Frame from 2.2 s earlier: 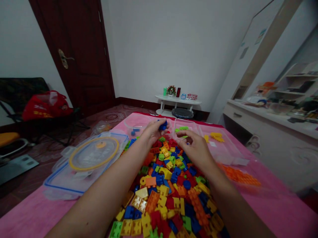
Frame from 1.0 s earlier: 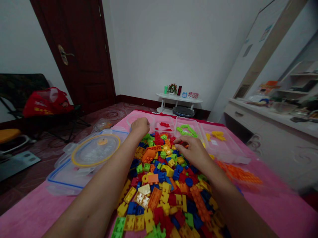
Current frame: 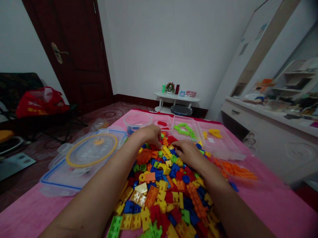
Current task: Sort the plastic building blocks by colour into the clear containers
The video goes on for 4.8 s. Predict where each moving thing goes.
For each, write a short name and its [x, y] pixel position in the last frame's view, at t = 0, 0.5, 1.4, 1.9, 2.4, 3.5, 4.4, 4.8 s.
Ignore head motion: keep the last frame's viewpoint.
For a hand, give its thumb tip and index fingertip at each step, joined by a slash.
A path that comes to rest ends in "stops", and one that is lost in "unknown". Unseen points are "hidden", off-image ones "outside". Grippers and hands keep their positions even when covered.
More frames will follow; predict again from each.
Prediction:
bunch of red blocks: [170, 140] [170, 141] [166, 138] [171, 135] [175, 138] hidden hidden [163, 125]
left hand: [161, 149]/[159, 141] [159, 154]/[162, 145] [171, 137]/[172, 134] [177, 128]/[176, 123] [179, 122]/[184, 135] [173, 131]/[174, 130] [186, 94]/[195, 102] [160, 134]/[156, 129]
right hand: [178, 151]/[171, 147] [180, 151]/[174, 147] [174, 149]/[171, 142] [181, 133]/[180, 133] [181, 130]/[182, 125] [185, 131]/[182, 130] [157, 163]/[149, 157] [166, 163]/[161, 164]

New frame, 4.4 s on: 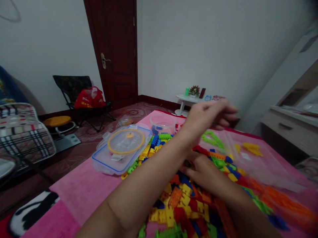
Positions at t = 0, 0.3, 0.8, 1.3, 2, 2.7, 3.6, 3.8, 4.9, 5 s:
bunch of green blocks: hidden hidden [189, 153] [192, 149] [194, 151] [202, 147] [196, 148] [208, 144] [207, 151] [208, 151]
left hand: [229, 100]/[238, 111] [186, 138]/[183, 133] [187, 150]/[189, 148] [191, 157]/[188, 151] [227, 146]/[214, 152] [205, 129]/[212, 140] [197, 128]/[202, 139] [188, 130]/[186, 132] [211, 150]/[205, 144] [212, 153]/[205, 143]
right hand: [183, 167]/[175, 159] [193, 169]/[187, 169] [198, 158]/[193, 156] [202, 154]/[198, 153] [214, 145]/[215, 138] [209, 148]/[207, 149] [194, 150]/[192, 141] [207, 145]/[202, 139] [208, 145]/[204, 140] [206, 148]/[204, 145]

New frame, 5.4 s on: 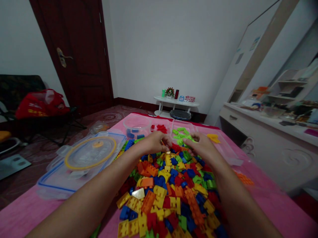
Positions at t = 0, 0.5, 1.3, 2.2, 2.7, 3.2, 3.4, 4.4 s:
bunch of yellow blocks: [168, 157] [168, 157] [170, 156] [173, 144] [195, 139] [207, 142] stops
long orange block: [194, 206] [194, 206] [194, 206] [194, 206] [194, 206] [194, 206] [197, 197] hidden
orange rectangular block: [148, 202] [148, 202] [148, 202] [148, 202] [148, 202] [148, 202] [148, 202] [141, 199]
left hand: [170, 152]/[172, 149] [165, 164]/[167, 158] [165, 157]/[167, 154] [175, 136]/[177, 132] [179, 141]/[184, 138] [194, 190]/[206, 178] [185, 176]/[192, 179] [161, 151]/[163, 151]
right hand: [182, 140]/[186, 135] [179, 156]/[179, 155] [174, 157]/[170, 152] [180, 133]/[170, 139] [197, 131]/[193, 132] [225, 121]/[220, 126] [207, 135]/[207, 138] [154, 198]/[145, 195]

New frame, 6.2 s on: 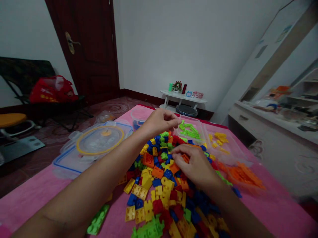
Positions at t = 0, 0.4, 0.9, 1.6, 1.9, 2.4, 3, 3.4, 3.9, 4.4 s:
flat orange block: [185, 158] hidden hidden [240, 171] hidden hidden hidden hidden hidden hidden
orange square block: [148, 160] [148, 159] [177, 162] [240, 171] hidden hidden hidden hidden hidden hidden
small orange block: [158, 172] [158, 172] [158, 172] [155, 165] [174, 147] [184, 161] [175, 175] [197, 153] [201, 140] [195, 142]
left hand: [183, 123]/[179, 127] [181, 117]/[178, 121] [185, 122]/[180, 126] [178, 122]/[175, 125] [173, 125]/[172, 128] [157, 160]/[161, 159] [159, 160]/[159, 158] [160, 168]/[164, 158] [158, 152]/[165, 149] [161, 167]/[165, 160]
right hand: [175, 154]/[170, 153] [150, 160]/[153, 162] unknown

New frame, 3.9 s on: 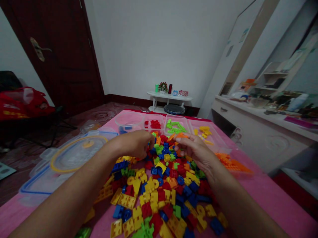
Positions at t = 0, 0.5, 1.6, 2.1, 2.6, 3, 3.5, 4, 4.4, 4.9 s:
small orange block: [181, 138] [177, 140] [223, 143] [221, 160] hidden hidden hidden hidden hidden hidden
bunch of orange blocks: hidden hidden hidden hidden [162, 141] [162, 141] [161, 142] [164, 133] [174, 136] [197, 131]
left hand: [143, 156]/[151, 151] [148, 170]/[153, 162] [163, 136]/[164, 130] [161, 148]/[165, 144] [152, 136]/[155, 135] [154, 141]/[157, 133] [153, 145]/[155, 138] unknown
right hand: [176, 139]/[176, 141] [171, 143]/[171, 143] [220, 144]/[222, 141] [171, 153]/[171, 137] [165, 153]/[166, 156] [176, 145]/[173, 138] [171, 152]/[166, 146] [173, 140]/[172, 133] [172, 140]/[172, 127] [190, 134]/[188, 124]

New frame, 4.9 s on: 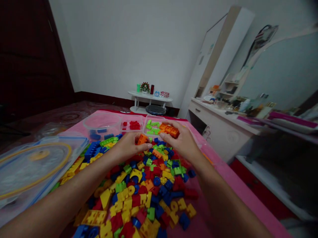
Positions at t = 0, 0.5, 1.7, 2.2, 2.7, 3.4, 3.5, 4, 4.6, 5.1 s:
bunch of orange blocks: [169, 130] [193, 155] stops
small orange brick: [143, 139] [143, 139] [172, 137] [194, 154] [194, 154] hidden hidden hidden hidden hidden
small blue block: hidden [191, 173] [191, 173] [191, 173] [191, 177] [190, 183] [190, 182] [127, 139] [105, 112] [102, 132]
left hand: [152, 146]/[147, 147] [152, 145]/[149, 145] [158, 145]/[160, 136] [153, 146]/[156, 142] [152, 147]/[156, 145] [151, 148]/[155, 146] [153, 145]/[157, 145] [139, 127]/[145, 130] [116, 107]/[115, 107] [115, 98]/[120, 101]
right hand: [162, 134]/[162, 124] [205, 146]/[205, 139] [173, 144]/[171, 132] [197, 172]/[195, 172] [189, 177]/[185, 174] [192, 183]/[189, 185] [192, 181]/[188, 182] [139, 135]/[136, 132] [148, 130]/[145, 132] [126, 150]/[124, 146]

